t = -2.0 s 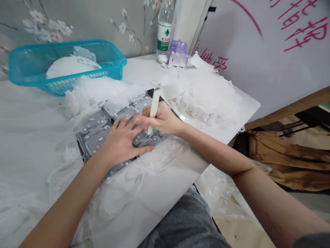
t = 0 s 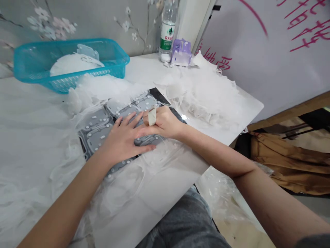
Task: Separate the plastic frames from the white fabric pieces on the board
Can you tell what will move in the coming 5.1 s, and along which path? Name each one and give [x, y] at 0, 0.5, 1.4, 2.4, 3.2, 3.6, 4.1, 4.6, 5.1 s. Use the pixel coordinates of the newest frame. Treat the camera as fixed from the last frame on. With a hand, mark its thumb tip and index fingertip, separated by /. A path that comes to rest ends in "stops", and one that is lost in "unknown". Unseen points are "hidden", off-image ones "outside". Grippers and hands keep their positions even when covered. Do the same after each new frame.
white craft knife: [152, 118] [156, 108] [152, 110] [155, 110] [154, 110] [155, 112] [155, 110] [159, 117] [158, 116]
right hand: [137, 133]/[148, 133] [140, 114]/[145, 126] [137, 125]/[146, 129] [139, 115]/[147, 128] [138, 125]/[146, 127] [140, 117]/[141, 129] [137, 114]/[148, 128] [143, 118]/[144, 133] [141, 119]/[142, 133]

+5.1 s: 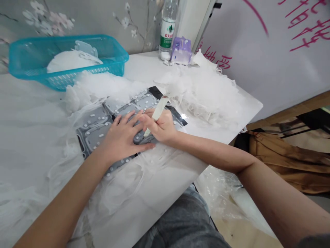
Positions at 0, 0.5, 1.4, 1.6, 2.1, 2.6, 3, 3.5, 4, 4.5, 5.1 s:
white craft knife: [157, 114] [156, 112] [155, 107] [168, 90] [175, 82] [165, 88] [155, 98] [162, 91] [159, 92] [160, 92] [158, 101]
left hand: [153, 144]/[146, 125] [153, 142]/[147, 117] [153, 144]/[149, 121] [149, 139]/[151, 117] [145, 133]/[154, 125] [146, 135]/[159, 129] [157, 140]/[162, 130] stops

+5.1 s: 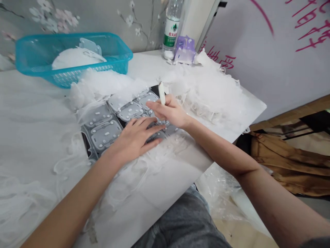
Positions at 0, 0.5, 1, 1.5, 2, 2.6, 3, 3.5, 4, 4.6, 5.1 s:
white craft knife: [162, 99] [172, 88] [166, 92] [172, 86] [171, 84] [170, 85] [166, 87] [168, 85] [167, 86] [170, 83] [172, 85]
right hand: [144, 101]/[167, 115] [150, 91]/[170, 105] [147, 97]/[169, 111] [152, 88]/[171, 102] [152, 86]/[171, 98] [152, 88]/[171, 98] [150, 93]/[170, 101] [152, 91]/[171, 100] [151, 92]/[172, 104] [153, 89]/[172, 98] [155, 86]/[171, 100]

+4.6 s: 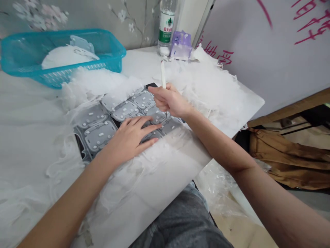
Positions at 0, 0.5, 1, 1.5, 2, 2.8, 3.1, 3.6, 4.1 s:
white craft knife: [164, 81] [165, 83] [184, 69] [171, 75] [157, 85] [154, 90] [152, 91] [152, 91] [149, 95]
translucent white sheet of dotted frame pieces: [126, 120] [126, 120] [126, 119] [122, 125] stops
left hand: [157, 138]/[161, 126] [157, 138]/[160, 127] [153, 135]/[157, 122] [152, 133]/[155, 122] [158, 149]/[163, 133] stops
right hand: [146, 88]/[167, 97] [148, 85]/[166, 99] [160, 70]/[178, 92] [151, 77]/[172, 94] [140, 92]/[163, 103] [135, 98]/[160, 109] [130, 100]/[160, 111] [130, 100]/[160, 111] [130, 106]/[158, 116]

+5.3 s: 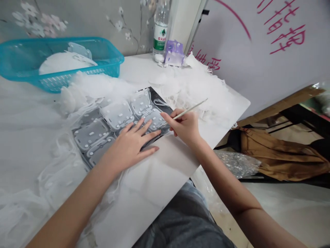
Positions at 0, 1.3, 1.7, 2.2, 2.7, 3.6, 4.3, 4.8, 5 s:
white craft knife: [185, 112] [187, 113] [189, 112] [190, 111] [192, 111] [188, 110] [190, 110] [196, 108] [191, 110]
right hand: [161, 113]/[173, 127] [168, 113]/[175, 126] [169, 112]/[176, 124] [171, 111]/[178, 123] [173, 109]/[179, 122] [167, 111]/[174, 123] [169, 109]/[176, 122] [172, 107]/[179, 121] [168, 109]/[175, 123]

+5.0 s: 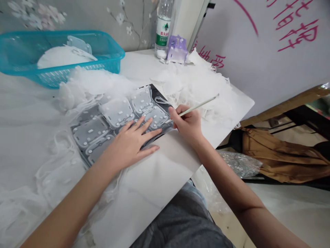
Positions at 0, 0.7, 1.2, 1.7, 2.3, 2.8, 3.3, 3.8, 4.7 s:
white craft knife: [193, 109] [193, 109] [194, 108] [191, 110] [200, 108] [177, 118] [166, 122] [167, 123] [172, 121]
right hand: [169, 108]/[176, 122] [172, 107]/[180, 121] [174, 105]/[181, 119] [169, 108]/[175, 123] [176, 105]/[183, 121] [151, 121]/[162, 135] [147, 124]/[158, 136] [148, 124]/[159, 136] [152, 120]/[164, 133]

